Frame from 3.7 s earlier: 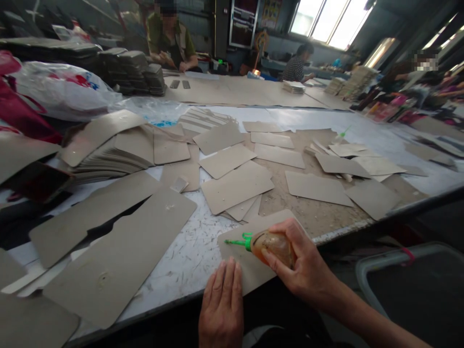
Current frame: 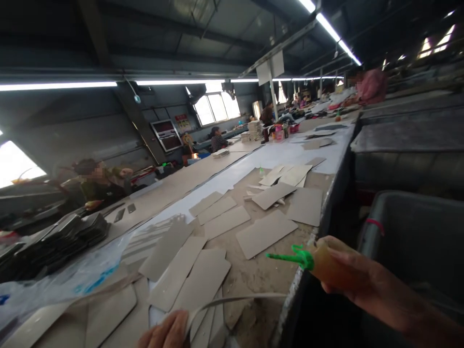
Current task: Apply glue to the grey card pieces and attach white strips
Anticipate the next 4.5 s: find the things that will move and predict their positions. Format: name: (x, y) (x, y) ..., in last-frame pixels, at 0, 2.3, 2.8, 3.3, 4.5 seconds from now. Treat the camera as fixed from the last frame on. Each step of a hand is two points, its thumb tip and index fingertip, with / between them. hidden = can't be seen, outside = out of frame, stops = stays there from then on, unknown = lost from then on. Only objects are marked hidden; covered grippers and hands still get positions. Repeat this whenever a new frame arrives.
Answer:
glue bottle with green nozzle: (332, 267) hidden (356, 306) (298, 329) outside
grey card piece: (199, 285) (194, 283) (198, 279) (247, 346) outside

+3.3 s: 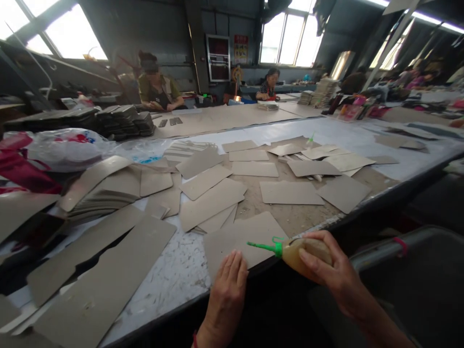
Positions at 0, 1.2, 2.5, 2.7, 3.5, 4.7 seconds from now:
glue bottle with green nozzle: (303, 254) (250, 251) (257, 243) (293, 238) (306, 239) (292, 249)
grey card piece: (243, 246) (238, 248) (238, 249) (237, 250) (238, 253) (238, 257)
left hand: (241, 272)/(246, 261) (227, 287)/(235, 273) (225, 288)/(234, 274) (221, 294)/(230, 279) (249, 271)/(257, 256) (248, 278)/(256, 261)
right hand: (303, 248)/(305, 243) (248, 253)/(250, 242) (256, 244)/(261, 233) (288, 237)/(296, 228) (304, 239)/(306, 230) (288, 248)/(293, 238)

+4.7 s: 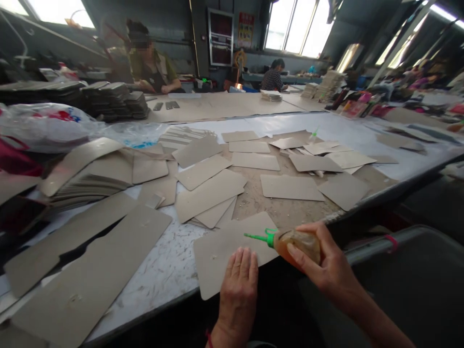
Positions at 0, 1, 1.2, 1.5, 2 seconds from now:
glue bottle with green nozzle: (296, 246) (242, 244) (250, 242) (264, 237) (286, 228)
right hand: (292, 244)/(297, 235) (242, 246)/(241, 237) (250, 243)/(249, 235) (263, 237)/(263, 231) (284, 227)/(285, 222)

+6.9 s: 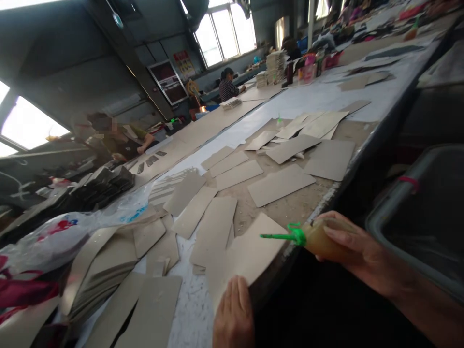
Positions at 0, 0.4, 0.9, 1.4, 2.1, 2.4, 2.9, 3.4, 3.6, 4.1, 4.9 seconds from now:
glue bottle with green nozzle: (328, 242) (310, 250) (294, 261) (250, 280) (244, 290) (243, 290) (248, 285) (316, 239) (313, 236) (309, 233) (303, 232)
grey card piece: (245, 259) (252, 270) (250, 272) (240, 279) (239, 282) (237, 281) (238, 280) (249, 275) stops
left hand: (228, 296)/(237, 276) (261, 314)/(262, 286) (263, 314)/(266, 288) (263, 314)/(266, 294) (263, 314)/(265, 295) (262, 315)/(265, 296) (261, 314)/(265, 295) (272, 301)/(271, 282) (280, 279)/(275, 262) (274, 278)/(275, 259) (278, 268)/(277, 255)
right hand: (325, 225)/(321, 226) (304, 246)/(309, 235) (292, 255)/(298, 242) (255, 279)/(253, 265) (251, 286)/(246, 277) (251, 287)/(245, 279) (255, 281)/(253, 267) (314, 236)/(319, 225) (312, 237)/(314, 225) (311, 235)/(309, 225) (303, 234)/(301, 224)

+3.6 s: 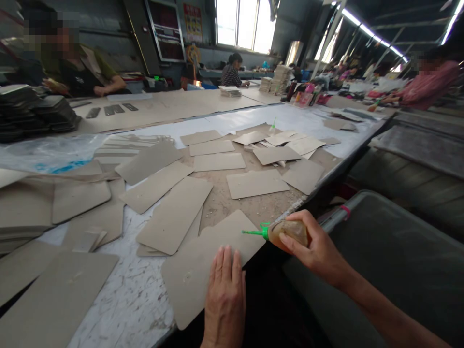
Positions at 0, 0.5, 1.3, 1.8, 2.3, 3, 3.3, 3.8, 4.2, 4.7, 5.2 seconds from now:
glue bottle with green nozzle: (287, 234) (285, 230) (279, 229) (284, 230) (290, 220) (235, 211) (228, 208) (244, 213) (247, 215) stops
grey card piece: (212, 263) (212, 263) (211, 262) (211, 260) (202, 256) (173, 260) (170, 261) (180, 264) (208, 301) (206, 305) (199, 304)
left hand: (236, 271)/(237, 254) (231, 270)/(237, 252) (239, 261)/(242, 247) (239, 260)/(242, 247) (226, 248)/(231, 240) (158, 264)/(157, 251) (153, 269)/(152, 256) (166, 282)/(164, 263) (211, 330)/(232, 307) outside/(237, 322) (216, 346)/(236, 322)
right hand: (283, 235)/(287, 225) (282, 233)/(284, 224) (275, 231)/(277, 222) (277, 231)/(279, 223) (287, 211)/(287, 210) (234, 205)/(234, 202) (226, 209)/(231, 199) (250, 218)/(250, 203) (255, 263)/(240, 269) (249, 288)/(233, 289) (240, 288)/(225, 285)

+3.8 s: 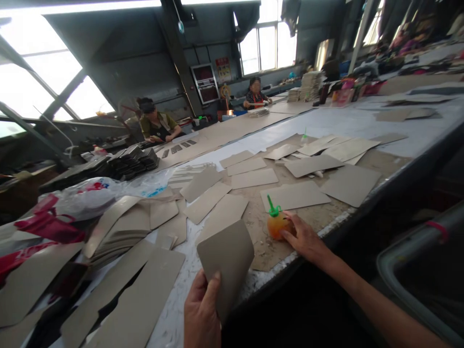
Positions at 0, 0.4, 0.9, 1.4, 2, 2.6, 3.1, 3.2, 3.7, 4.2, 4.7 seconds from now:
grey card piece: (226, 261) (249, 293) (247, 298) (243, 297) (242, 296) (241, 296) (244, 298) (244, 297) (242, 299) (241, 296) (235, 290)
left hand: (218, 270)/(216, 260) (253, 320)/(268, 300) (257, 340)/(274, 317) (259, 339)/(273, 318) (263, 323)/(264, 307) (266, 315)/(270, 306) (261, 310)/(266, 307) (260, 310)/(265, 307) (264, 315)/(268, 307) outside/(270, 307) (254, 308)/(256, 292)
right hand: (285, 229)/(284, 215) (286, 267)/(276, 274) (282, 289)/(271, 291) (276, 290)/(263, 287) (277, 294)/(265, 295) (276, 299)/(267, 313) (277, 299)/(268, 314) (277, 299)/(268, 310) (278, 306)/(268, 309) (275, 298)/(270, 305) (266, 279)/(265, 302)

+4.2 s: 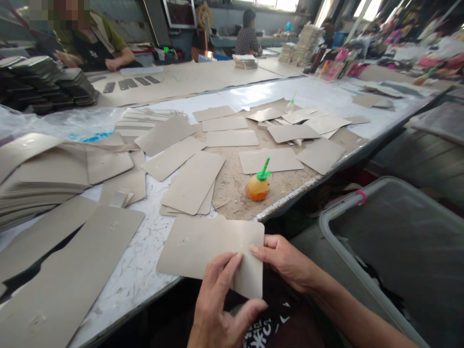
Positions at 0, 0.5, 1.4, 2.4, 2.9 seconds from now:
grey card piece: (212, 251) (204, 246) (199, 244) (225, 242) (220, 232)
left hand: (251, 288)/(241, 257) (224, 259)/(227, 246) (215, 244)/(218, 235) (247, 249)/(248, 229) (254, 234)/(247, 222)
right hand: (249, 251)/(240, 256) (243, 235)/(236, 254) (226, 240)/(219, 243) (269, 202)/(274, 195) (255, 190)/(262, 174)

